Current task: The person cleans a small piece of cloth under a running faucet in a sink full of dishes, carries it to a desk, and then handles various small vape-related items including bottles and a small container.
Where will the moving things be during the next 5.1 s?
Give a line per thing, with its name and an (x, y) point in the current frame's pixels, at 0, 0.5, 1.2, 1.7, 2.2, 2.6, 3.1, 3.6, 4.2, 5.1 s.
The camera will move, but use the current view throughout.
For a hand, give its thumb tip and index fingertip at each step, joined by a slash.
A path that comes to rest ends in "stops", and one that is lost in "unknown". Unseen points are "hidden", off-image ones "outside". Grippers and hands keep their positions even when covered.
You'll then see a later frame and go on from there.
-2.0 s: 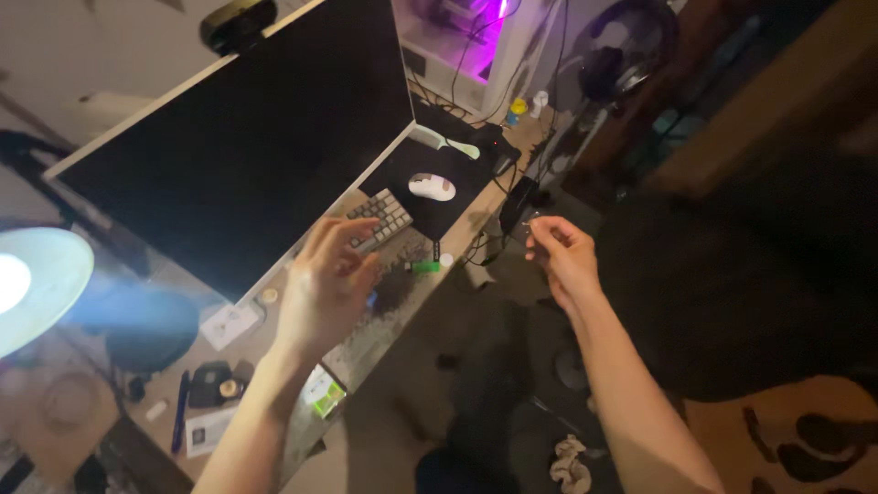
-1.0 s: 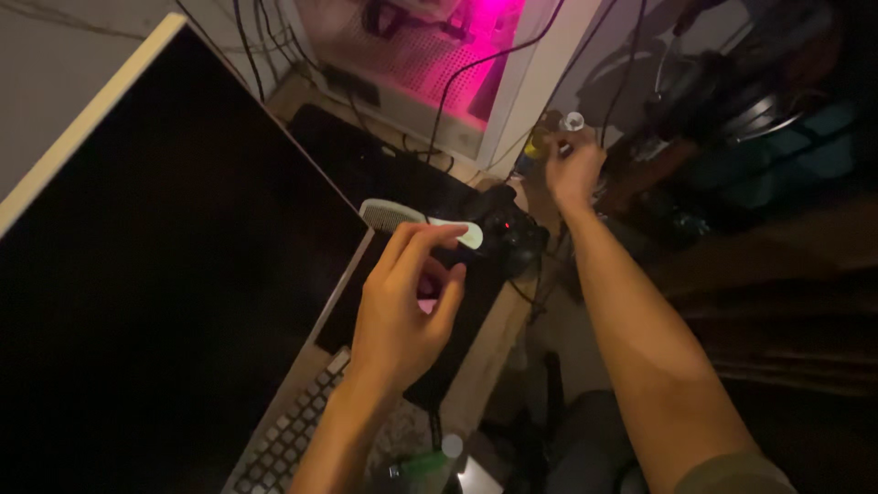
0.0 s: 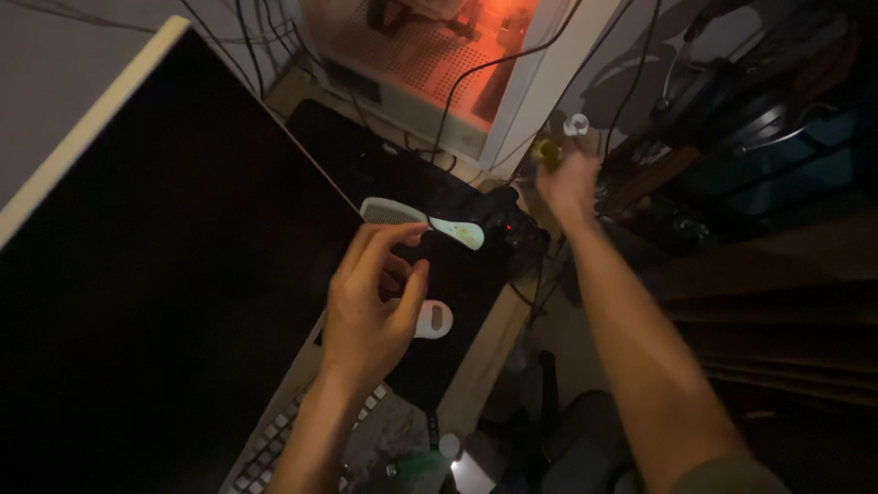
small bottle with yellow open top: (547, 152) (461, 424) outside outside outside outside outside outside outside outside
left hand: (426, 268)/(427, 229) (457, 460)/(431, 384) outside outside outside outside outside outside outside outside
right hand: (541, 162)/(555, 137) (464, 415)/(463, 371) outside outside outside outside outside outside outside outside

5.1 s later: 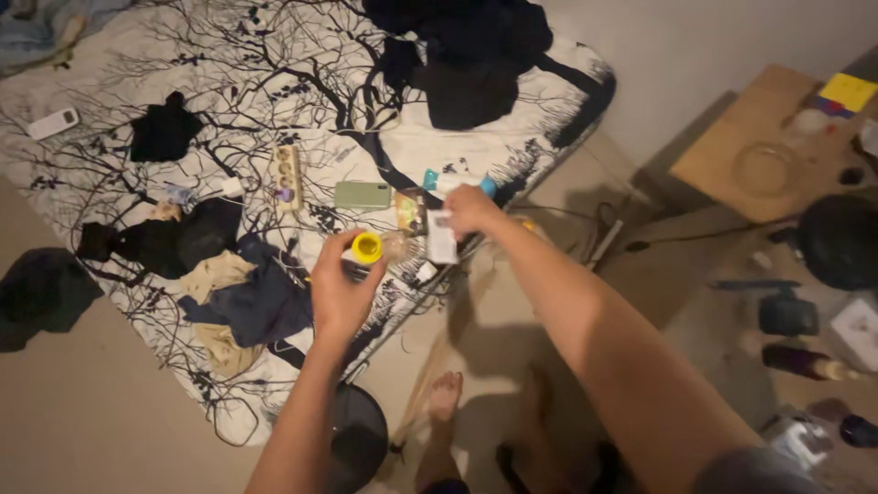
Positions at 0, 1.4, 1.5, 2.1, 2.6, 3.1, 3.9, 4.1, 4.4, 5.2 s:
small bottle with yellow open top: (366, 248) (668, 283) (676, 282) (781, 315) outside outside outside (818, 377) (801, 306) outside
white printed card: (442, 236) (350, 214) (350, 214) (350, 214) (350, 214) (350, 214) (350, 214) (350, 214) (350, 214) hidden
blue pen: (755, 285) (729, 282) (726, 280) outside outside outside hidden hidden hidden hidden
small white eraser-like block: (763, 259) hidden hidden outside hidden hidden hidden hidden hidden hidden
dark dropper bottle with beige cap: (803, 364) (803, 364) (803, 364) (803, 364) (803, 364) (803, 364) (803, 364) (803, 364) (788, 356) outside
left hand: (383, 259)/(362, 233) (667, 301)/(679, 267) (677, 304)/(684, 269) (773, 335)/(800, 297) outside outside outside (803, 395)/(846, 369) (782, 326)/(825, 296) outside
right hand: (438, 225)/(452, 221) (750, 280)/(759, 260) (728, 287)/(730, 272) outside outside outside outside (866, 417)/(877, 422) (761, 348)/(798, 349) outside

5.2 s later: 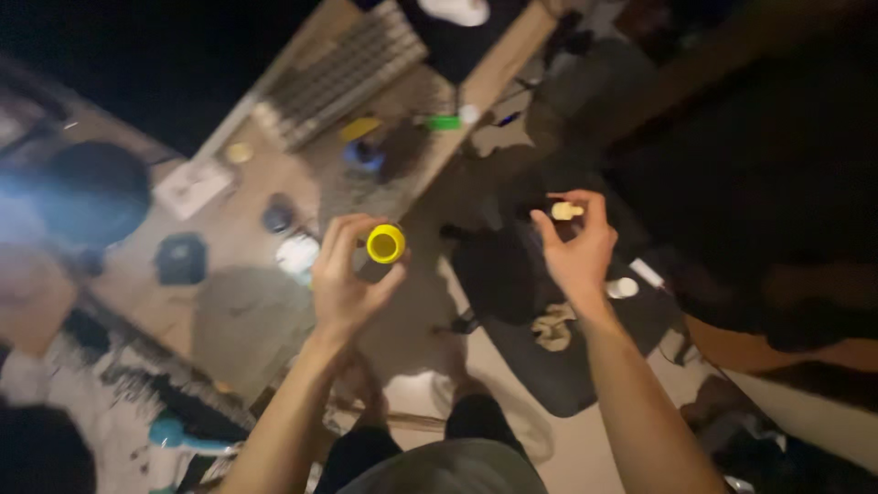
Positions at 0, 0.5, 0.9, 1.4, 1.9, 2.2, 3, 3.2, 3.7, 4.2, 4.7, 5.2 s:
small bottle with yellow open top: (386, 244) (560, 265) (580, 270) (573, 255) (576, 252) (549, 261) (272, 339) (409, 284) (471, 242) (185, 350) (117, 372) (364, 316)
dark dropper bottle with beige cap: (562, 211) (595, 254) (694, 303) (649, 300) stops
green and white carton: (298, 257) (298, 257) (298, 257) (298, 257) (298, 257) (298, 257) (332, 292) (520, 276) (554, 270) (581, 265) stops
small black boxy device: (181, 259) (181, 259) (181, 259) (181, 259) (181, 259) (181, 259) (181, 259) (181, 259) (181, 259) (181, 259) (186, 260) (435, 294)
left hand: (402, 255)/(380, 225) (566, 279)/(564, 252) (582, 282)/(585, 257) (571, 263)/(579, 242) (576, 265)/(583, 241) (555, 275)/(549, 244) (300, 338)/(264, 318) (420, 298)/(409, 265) (483, 253)/(469, 223) (210, 342)/(166, 337) (146, 366)/(99, 358) (379, 329)/(359, 296)
right hand: (535, 212)/(562, 196) (579, 264)/(591, 247) (671, 299)/(689, 297) (627, 304)/(644, 291) (644, 314)/(665, 292) (614, 289)/(640, 282) (356, 314)/(360, 272) (509, 289)/(536, 266) (559, 246)/(583, 234) (233, 287)/(219, 247) (192, 282)/(179, 226) (420, 304)/(445, 256)

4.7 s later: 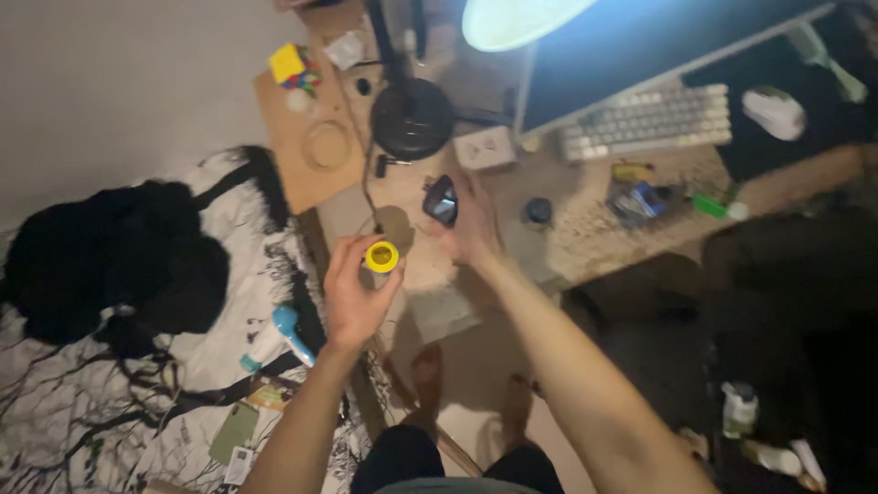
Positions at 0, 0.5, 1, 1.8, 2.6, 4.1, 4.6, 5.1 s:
small bottle with yellow open top: (381, 257) (572, 327) (685, 381) (510, 250) (369, 263) (370, 239) (361, 233) (352, 201)
small black boxy device: (440, 200) (644, 346) (694, 419) hidden hidden hidden hidden hidden
left hand: (399, 264)/(379, 240) (575, 346)/(582, 308) (690, 397)/(696, 370) (523, 260)/(507, 230) (379, 276)/(363, 244) (380, 251)/(365, 219) (374, 242)/(357, 216) (365, 212)/(347, 185)
right hand: (430, 219)/(451, 172) (619, 346)/(674, 319) (673, 417)/(711, 403) (540, 286)/(545, 283) (426, 221)/(426, 216) (408, 173)/(410, 166) (446, 164)/(440, 157) (421, 130)/(437, 89)

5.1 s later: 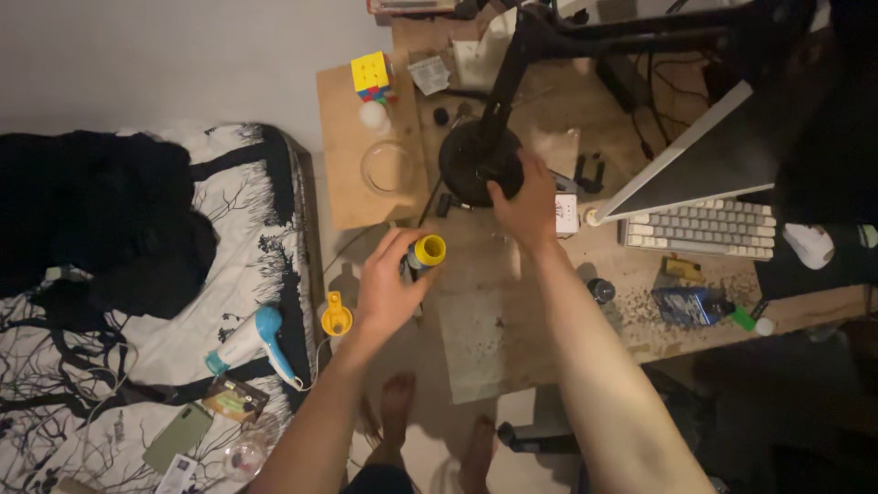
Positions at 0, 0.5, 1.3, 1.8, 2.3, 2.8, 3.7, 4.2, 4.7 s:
small bottle with yellow open top: (428, 252) (409, 249) (414, 254) (417, 252) (432, 262) (456, 281) (619, 365) outside (748, 459)
white box with logo: (564, 213) (564, 213) (564, 213) (564, 213) (529, 225) (528, 244) (686, 408) outside hidden
left hand: (438, 266)/(428, 235) (419, 263)/(407, 227) (423, 265)/(413, 233) (426, 268)/(418, 234) (440, 278)/(434, 242) (459, 299)/(458, 262) (617, 385)/(631, 345) outside/(783, 484) (746, 475)/(762, 444)
right hand: (494, 185)/(522, 150) (491, 182)/(498, 170) (475, 181)/(489, 161) (527, 220)/(537, 187) (520, 244)/(532, 205) (514, 267)/(522, 216) (681, 395)/(661, 359) outside outside

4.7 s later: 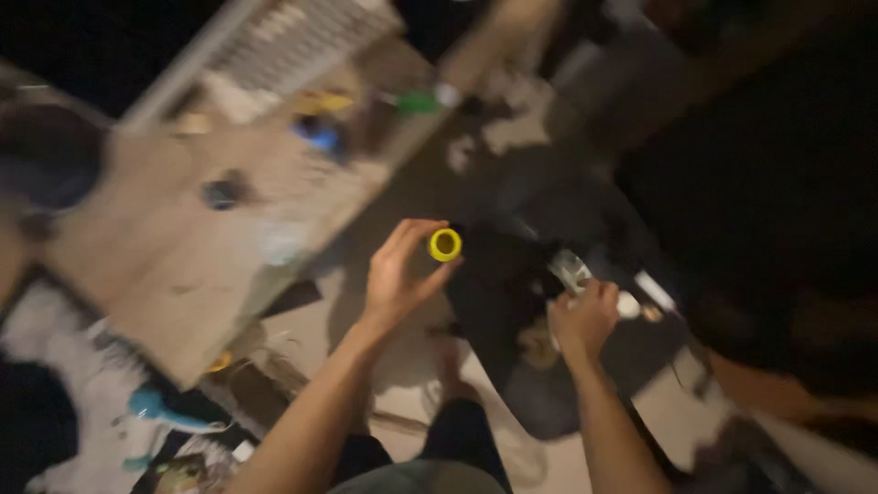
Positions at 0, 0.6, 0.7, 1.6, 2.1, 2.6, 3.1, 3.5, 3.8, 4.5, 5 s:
small bottle with yellow open top: (444, 244) (86, 275) (68, 277) (44, 267) (45, 328) outside (39, 391) outside outside outside outside
short black wire scrap: hidden hidden hidden hidden (16, 281) outside outside outside hidden hidden hidden
left hand: (457, 259)/(444, 222) (116, 281)/(66, 257) (93, 282)/(46, 261) (71, 273)/(25, 251) (72, 350)/(39, 302) (28, 477)/outside (81, 426)/(28, 362) (49, 418)/outside (44, 410)/outside (37, 408)/outside outside
right hand: (565, 292)/(582, 280) (223, 188)/(207, 161) (237, 170)/(239, 140) (235, 171)/(241, 149) (118, 248)/(105, 230) (122, 333)/(97, 324) (27, 415)/outside outside outside outside (19, 119)/outside

